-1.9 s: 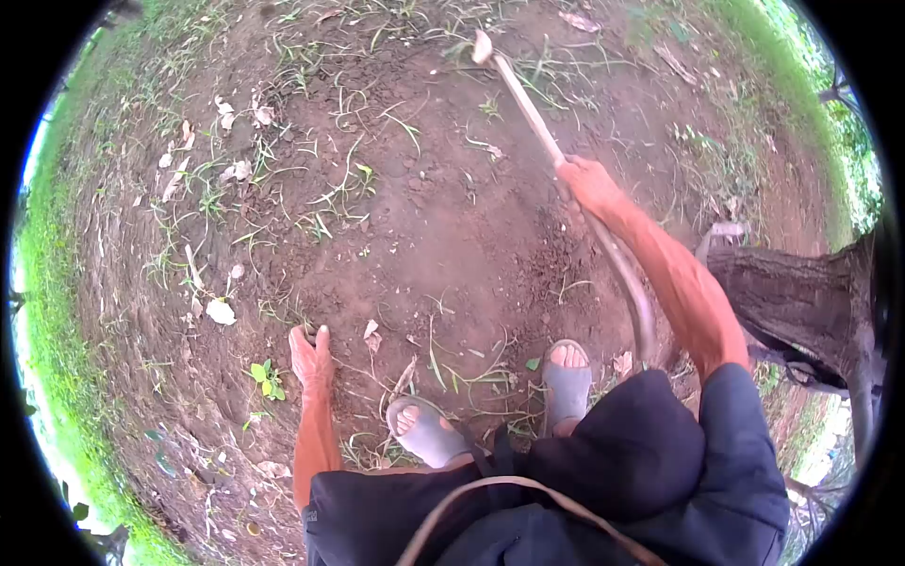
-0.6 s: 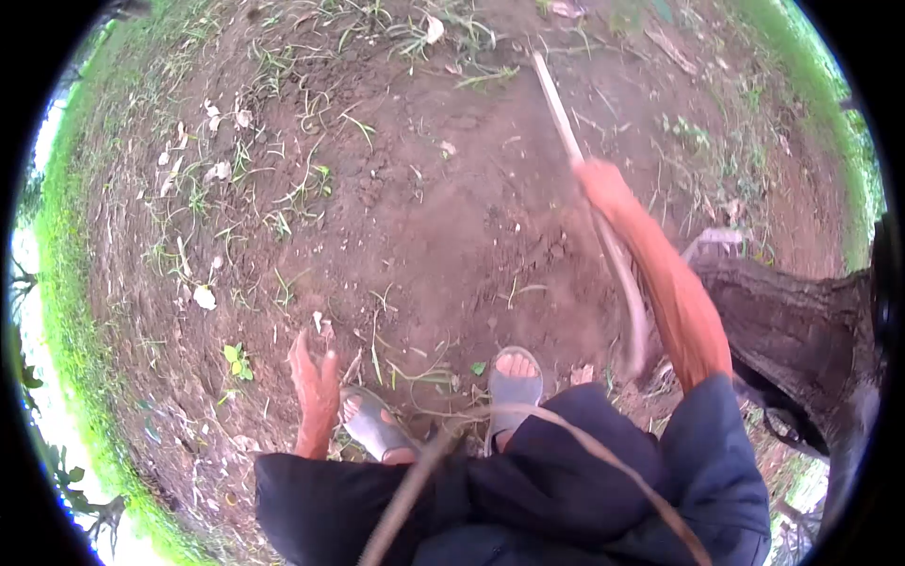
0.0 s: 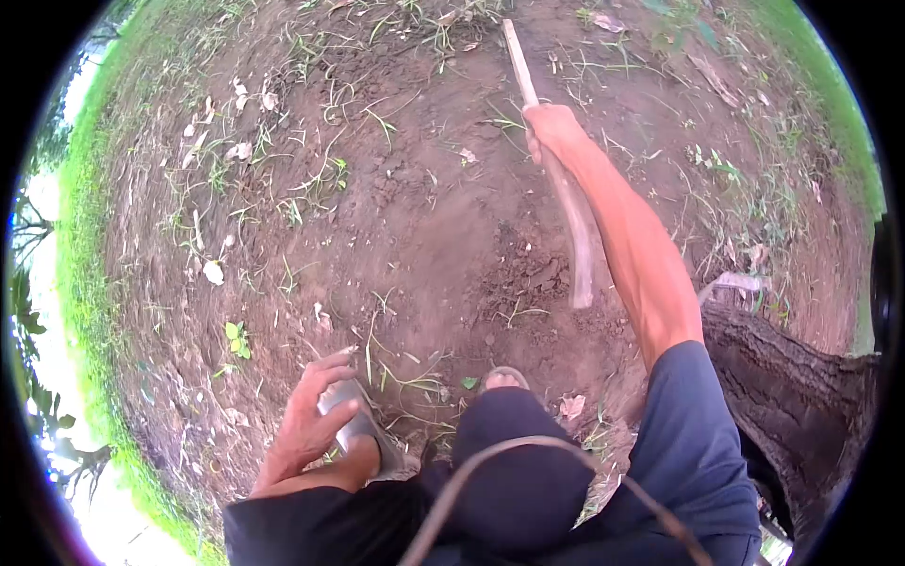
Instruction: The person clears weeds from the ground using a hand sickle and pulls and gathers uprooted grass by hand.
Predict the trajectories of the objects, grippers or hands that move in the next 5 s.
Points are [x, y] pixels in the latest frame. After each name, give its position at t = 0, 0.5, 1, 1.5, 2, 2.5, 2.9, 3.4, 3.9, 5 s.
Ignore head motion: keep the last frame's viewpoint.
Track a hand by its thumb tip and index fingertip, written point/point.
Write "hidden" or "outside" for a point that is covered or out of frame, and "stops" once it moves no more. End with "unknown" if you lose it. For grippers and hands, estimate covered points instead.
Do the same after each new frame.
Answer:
long wooden-handled sickle: [546, 141] [624, 292] [636, 291] [635, 220] [626, 130] [615, 363] [636, 325] [642, 330] [657, 322] [678, 306]
left hand: [355, 402]/[349, 367] [400, 292]/[408, 270] [412, 276]/[422, 260] [387, 273]/[394, 257] [379, 272]/[387, 256] [368, 273]/[379, 259] [369, 279]/[379, 263] [373, 279]/[381, 265] [373, 272]/[381, 258] [376, 272]/[387, 258]
right hand: [527, 113]/[526, 130] [622, 344]/[615, 339] [629, 336]/[626, 338] [633, 240]/[626, 250] [612, 105]/[606, 123] [602, 365]/[587, 377] [637, 321]/[622, 329] [643, 323]/[628, 327] [665, 305]/[648, 317] [677, 290]/[661, 307]

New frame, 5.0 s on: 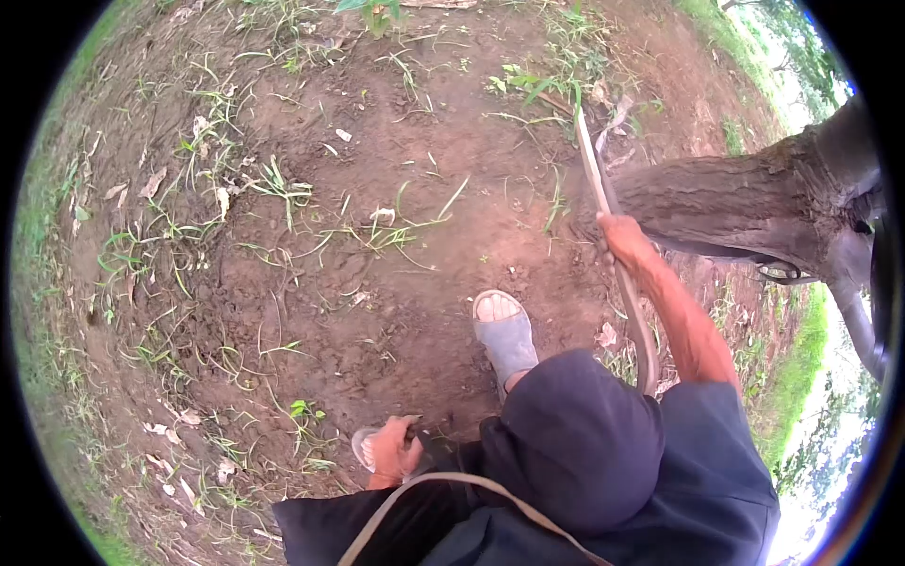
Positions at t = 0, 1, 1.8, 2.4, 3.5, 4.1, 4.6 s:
long wooden-handled sickle: [608, 224] [585, 232] [536, 171] [495, 155] [469, 139] [435, 151] [402, 111]
right hand: [597, 215]/[597, 236] [582, 239]/[587, 262] [529, 171]/[534, 193] [482, 146]/[491, 166] [462, 148]/[476, 155] [424, 164]/[440, 162] [385, 106]/[403, 125]

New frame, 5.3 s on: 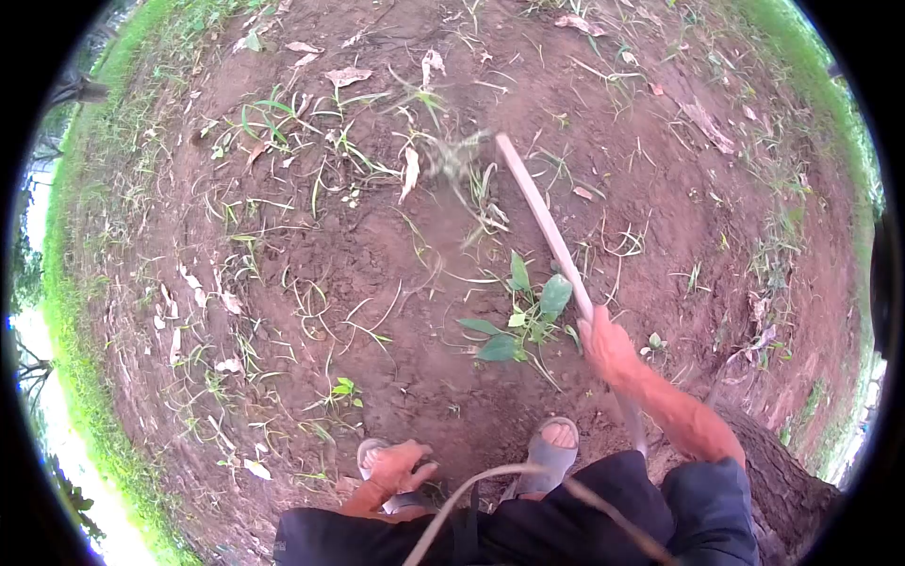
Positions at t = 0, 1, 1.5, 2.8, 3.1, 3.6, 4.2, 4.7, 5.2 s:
long wooden-handled sickle: [573, 276] [557, 196] [551, 238] [456, 260] [443, 230] [440, 280] [384, 311] [334, 314] [292, 334]
left hand: [434, 468]/[428, 452] [433, 473]/[428, 458] [429, 474]/[428, 461] [419, 477]/[417, 460] [419, 477]/[417, 461] [415, 477]/[416, 461] [412, 477]/[412, 461] stops
right hand: [583, 318]/[593, 318] [550, 221]/[557, 227] [555, 277]/[559, 276] [475, 306]/[486, 300] [449, 269]/[469, 263] [473, 325]/[485, 310] [419, 332]/[432, 319] [366, 335]/[374, 325] [316, 362]/[319, 350]

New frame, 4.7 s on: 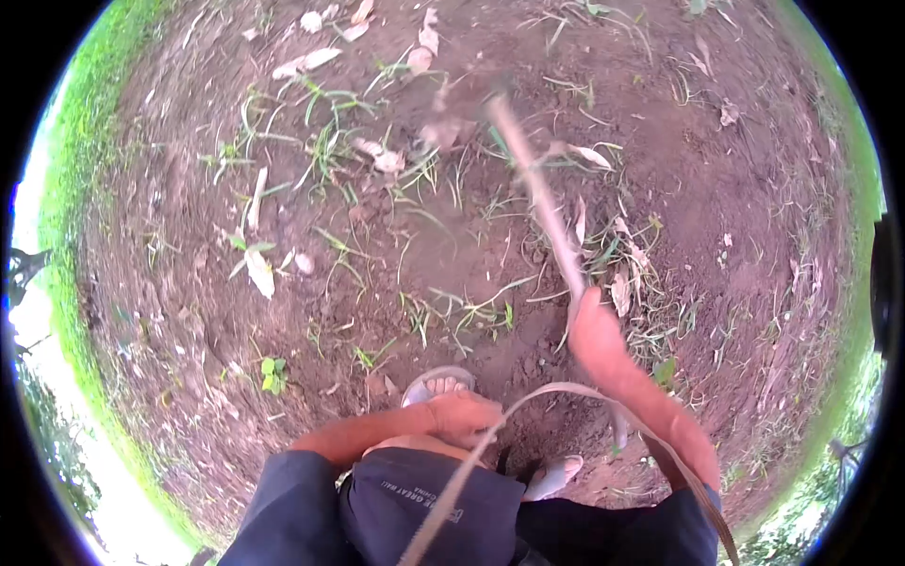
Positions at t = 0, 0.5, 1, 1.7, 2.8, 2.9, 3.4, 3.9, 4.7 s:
long wooden-handled sickle: [563, 255] [525, 231] [482, 314] [437, 274] [445, 298] [449, 309] [296, 250] [450, 272] [505, 302]
left hand: [491, 436]/[495, 424] [488, 441]/[492, 425] [504, 431]/[506, 417] [418, 207]/[439, 226] [473, 312]/[490, 325] [490, 341]/[506, 353] [292, 219]/[311, 224] [494, 314]/[495, 320] [271, 266]/[256, 257]
right hand: [579, 305]/[592, 306] [520, 278]/[536, 273] [498, 368]/[516, 355] [468, 371]/[486, 373] [554, 443]/[573, 430] [569, 454]/[591, 438] [348, 360]/[378, 347] [554, 415]/[575, 405] [591, 438]/[604, 426]

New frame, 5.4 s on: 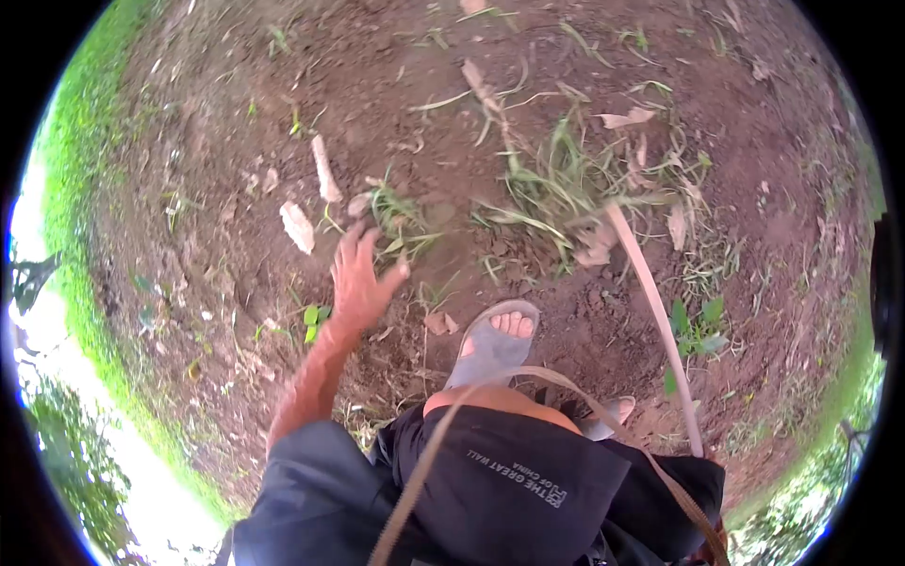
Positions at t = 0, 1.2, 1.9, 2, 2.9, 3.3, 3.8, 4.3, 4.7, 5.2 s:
long wooden-handled sickle: [665, 328] [669, 272] [742, 241] [710, 211] [770, 112] [763, 210] [802, 229] [769, 308] [817, 274] [831, 266]
bunch of uprooted grass: [396, 221] [508, 139] [556, 223] [543, 214] [569, 202] [569, 202] hidden hidden hidden hidden
left hand: [398, 269]/[378, 237] [505, 135]/[516, 128] [578, 256]/[593, 252] [562, 184]/[583, 177] [606, 289]/[603, 251] [629, 323]/[617, 297] [771, 375]/[755, 340] [795, 339]/[786, 324] [756, 302]/[752, 296] [736, 242]/[740, 249]
right hand: [684, 445]/[688, 436] [634, 441]/[641, 439] [695, 398]/[695, 400] [692, 371]/[695, 372] [777, 146]/[775, 122] [752, 313]/[765, 290] [787, 284]/[780, 265] [744, 410]/[742, 394] [795, 350]/[799, 332] [822, 332]/[819, 320]

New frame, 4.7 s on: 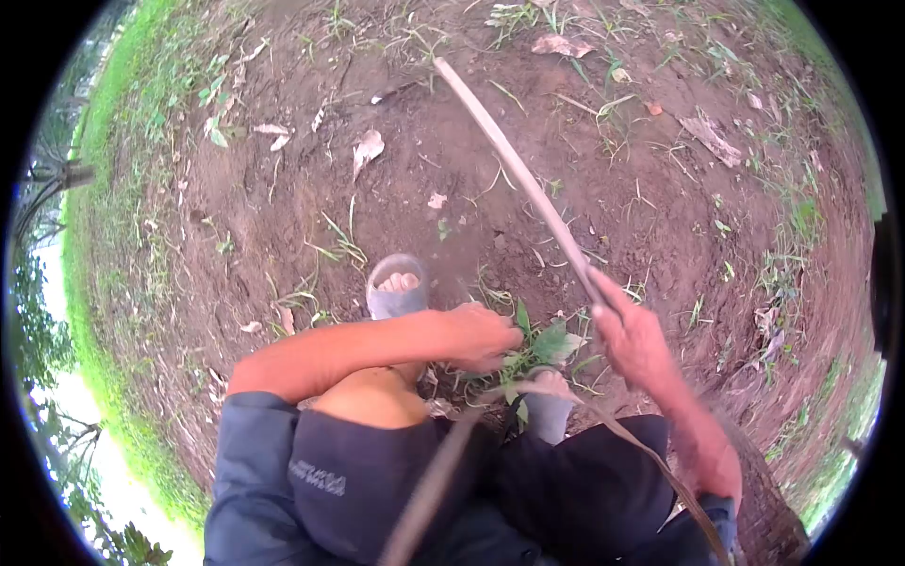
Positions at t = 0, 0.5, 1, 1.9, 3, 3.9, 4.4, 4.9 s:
long wooden-handled sickle: [534, 191] [536, 141] [567, 161] [380, 45] [589, 184] [619, 208] [633, 189] [663, 94]
left hand: [493, 363]/[501, 343] [455, 313]/[472, 300] [449, 299]/[458, 288] [444, 295]/[452, 285] [441, 295]/[452, 283] [446, 298]/[460, 280] stops
right hand: [607, 320]/[603, 278] [606, 263]/[604, 228] [654, 307]/[657, 269] [413, 62]/[426, 55] [627, 344]/[644, 319] [621, 374]/[636, 352] [630, 311]/[647, 292] [666, 115]/[672, 115]

